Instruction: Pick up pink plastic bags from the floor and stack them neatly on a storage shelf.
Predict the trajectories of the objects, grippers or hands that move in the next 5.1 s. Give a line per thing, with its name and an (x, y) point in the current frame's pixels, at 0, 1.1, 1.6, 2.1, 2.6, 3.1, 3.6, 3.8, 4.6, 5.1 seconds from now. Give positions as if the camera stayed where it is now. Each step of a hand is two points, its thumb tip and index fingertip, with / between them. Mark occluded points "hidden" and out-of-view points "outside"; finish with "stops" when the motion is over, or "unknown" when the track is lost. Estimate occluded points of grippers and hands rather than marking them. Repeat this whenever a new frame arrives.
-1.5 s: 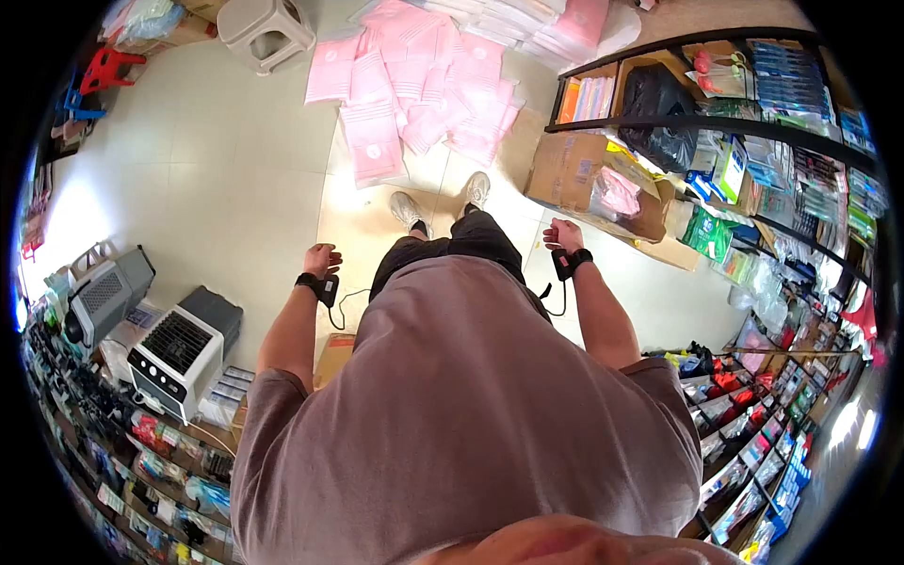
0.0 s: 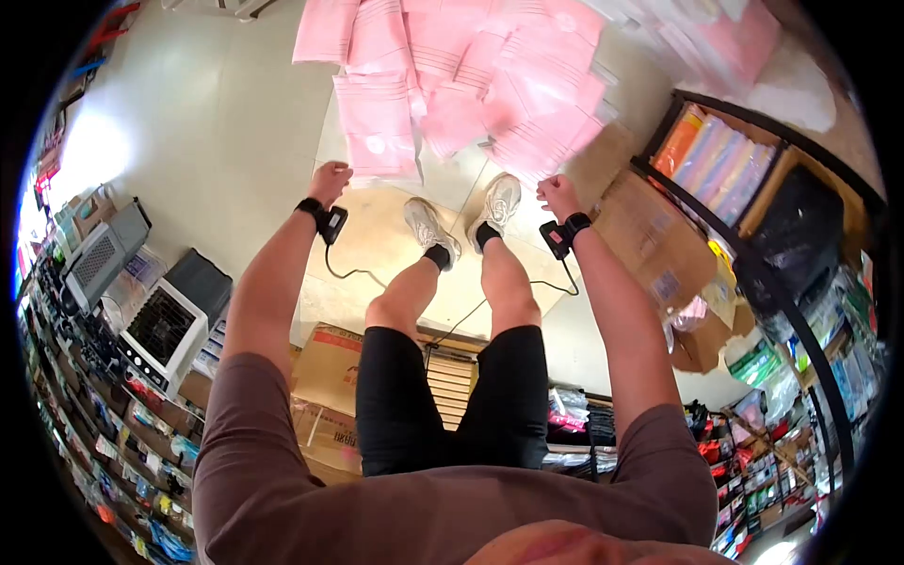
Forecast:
pink packaged towel bag: (376, 124) (346, 142) (451, 261) (578, 279) (632, 285) (674, 240) (765, 95) (754, 50) (744, 41) (737, 55)
left hand: (352, 170)/(348, 167) (344, 172)/(344, 155) (395, 228)/(400, 211) (548, 298)/(549, 196) (554, 309)/(560, 253) (613, 232)/(586, 224) (717, 84)/(703, 68) (713, 48)/(702, 31) (708, 28)/(695, 31) (685, 30)/(674, 32)
right hand: (538, 180)/(540, 184) (527, 180)/(529, 184) (536, 261)/(523, 245) (621, 272)/(630, 244) (713, 292)/(731, 261) (739, 234)/(743, 228) (801, 103)/(804, 105) (789, 57)/(798, 56) (729, 54)/(734, 17) (738, 52)/(751, 29)

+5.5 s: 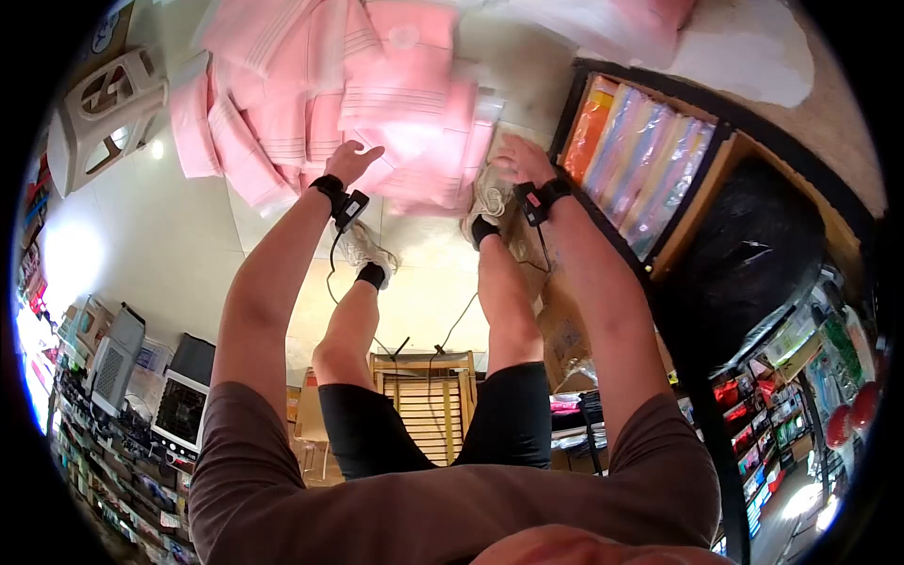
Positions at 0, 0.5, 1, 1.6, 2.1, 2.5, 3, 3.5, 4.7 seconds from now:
pink packaged towel bag: (401, 64) (401, 64) (401, 64) (401, 64) (401, 64) (395, 63) (299, 119) (321, 193) (384, 124)
pink packaged towel bag: (388, 145) (386, 149) (343, 140) (345, 135) (335, 130) stops
left hand: (381, 150)/(357, 143) (363, 203)/(374, 163) (332, 167)/(338, 131) (345, 139)/(338, 123) (380, 116)/(381, 83) (328, 100)/(349, 85) (240, 144)/(249, 128) (144, 283)/(153, 289) (295, 78)/(330, 63)
right hand: (504, 134)/(501, 144) (458, 184)/(468, 188) (447, 160)/(460, 148) (450, 140)/(455, 135) (462, 153)/(472, 149) (507, 131)/(510, 125) (583, 203)/(545, 190) (271, 220)/(281, 159) (410, 112)/(423, 81)

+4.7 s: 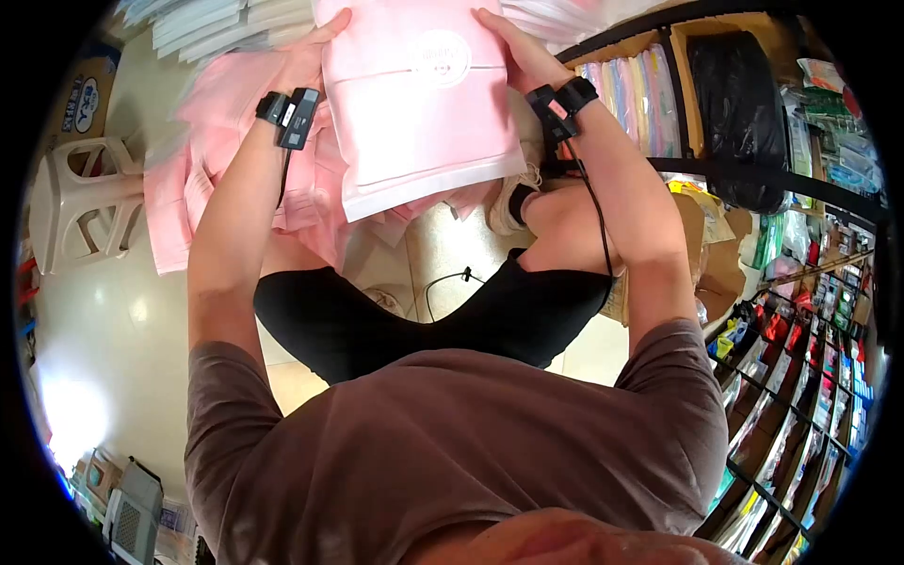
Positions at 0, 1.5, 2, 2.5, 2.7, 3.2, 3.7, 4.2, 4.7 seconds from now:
pink packaged towel bag: (421, 92) outside outside outside outside outside stops
pink packaged towel bag: (432, 165) (432, 165) (432, 165) (432, 165) (432, 165) (432, 165) (432, 165) (423, 137) (479, 115)
left hand: (353, 16)/(376, 18) (545, 6)/outside outside outside outside outside (401, 130)/(397, 139) (413, 159)/(408, 157) (406, 155)/(409, 159)
right hand: (476, 17)/(462, 24) outside outside outside outside outside (458, 127)/(463, 128) (459, 120)/(474, 116) (476, 94)/(485, 92)

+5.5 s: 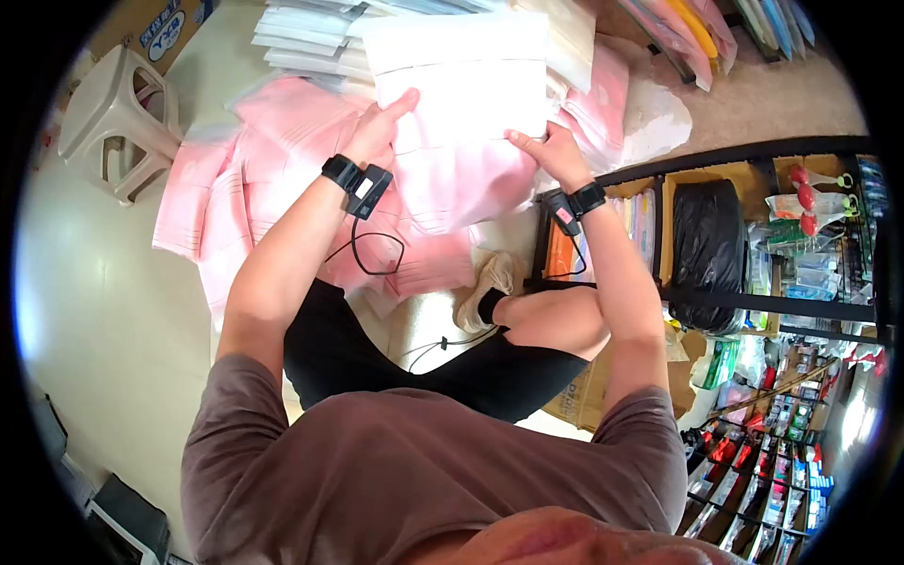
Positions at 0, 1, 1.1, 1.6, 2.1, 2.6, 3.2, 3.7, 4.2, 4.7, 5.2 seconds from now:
pink packaged towel bag: (459, 120) (493, 189) (501, 192) (460, 218) (466, 189) (583, 200) (598, 124) (607, 113) (603, 97) (595, 88) (598, 88)
left hand: (415, 92)/(424, 92) (483, 233)/(509, 200) (485, 228)/(493, 187) (442, 194)/(448, 193) (425, 186)/(442, 165) (560, 178)/(561, 172) (572, 114)/(562, 119) (587, 100)/(586, 101) (572, 107)/(563, 101) (578, 103)/(574, 106) (565, 103)/(566, 103)
right hand: (511, 135)/(523, 133) (561, 152)/(544, 137) (556, 154)/(546, 132) (458, 237)/(441, 216) (546, 142)/(517, 147) (633, 170)/(628, 167) (591, 138)/(614, 116) (591, 125)/(599, 102) (607, 78)/(613, 69) (577, 48)/(581, 41) (584, 71)/(602, 67)

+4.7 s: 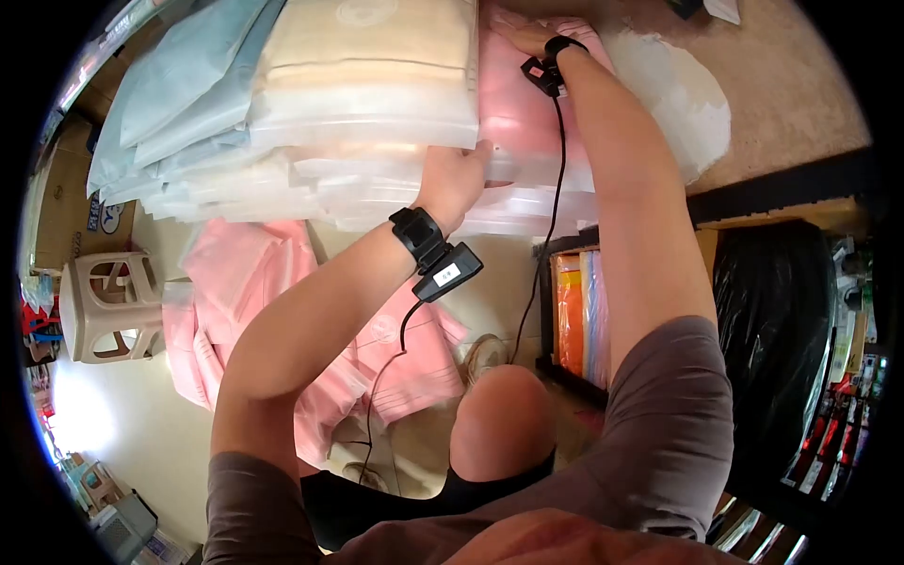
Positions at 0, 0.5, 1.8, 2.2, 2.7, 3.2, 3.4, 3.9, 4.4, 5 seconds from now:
pink packaged towel bag: (534, 88) (541, 84) (556, 105) stops
pink packaged towel bag: (410, 353) (410, 353) (404, 340) (407, 348) (329, 397) (315, 393) (276, 386) (275, 398) (311, 394) (348, 393)
left hand: (490, 150)/(491, 153) (469, 158)/(474, 154) (381, 392)/(379, 387) (345, 389)/(348, 379) (283, 420)/(276, 384) (255, 429)/(257, 394) (231, 432)/(232, 393) (204, 437)/(213, 391) (221, 433)/(232, 386) (282, 440)/(290, 362)
right hand: (488, 30)/(495, 13) (499, 70)/(536, 42) (418, 348)/(432, 334) (399, 353)/(409, 341) (343, 428)/(333, 414) (378, 391)/(390, 344) (462, 341)/(467, 311) (329, 397)/(330, 370) (337, 423)/(339, 364) (295, 448)/(282, 399)

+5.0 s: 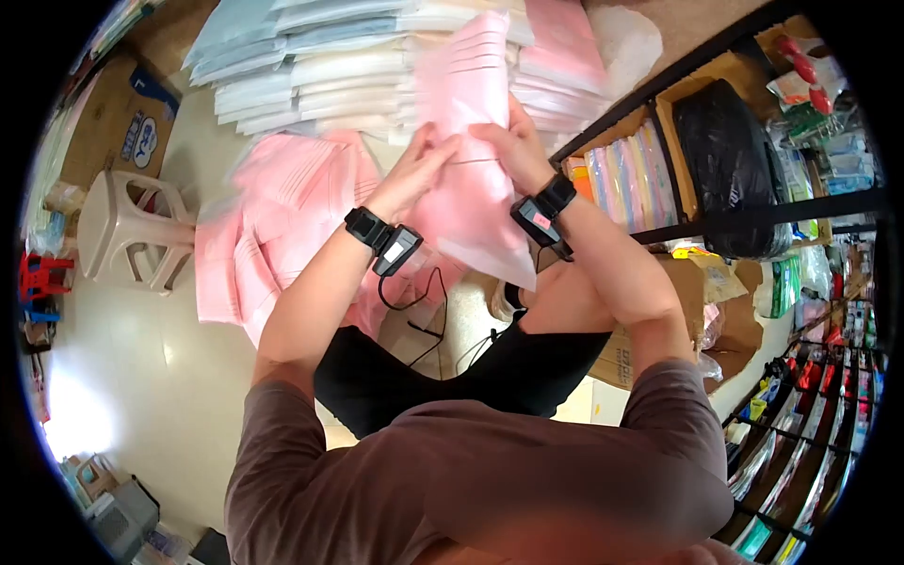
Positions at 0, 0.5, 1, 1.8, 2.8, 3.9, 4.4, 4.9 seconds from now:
pink packaged towel bag: (473, 153) (485, 145) (601, 131) (569, 69) (562, 34) (559, 40) (567, 56) (567, 56)
left hand: (450, 141)/(432, 131) (423, 133)/(426, 117) (558, 126)/(560, 109) (536, 70)/(532, 82) (539, 49)/(532, 63) (537, 49)/(531, 55) (505, 68)/(507, 78) (397, 177)/(407, 186)
right hand: (473, 127)/(474, 92) (540, 108)/(537, 79) (657, 82)/(654, 69) (564, 99)/(562, 61) (559, 7)/(561, 2) (520, 8)/outside (552, 36)/(563, 28) (530, 119)/(520, 119)

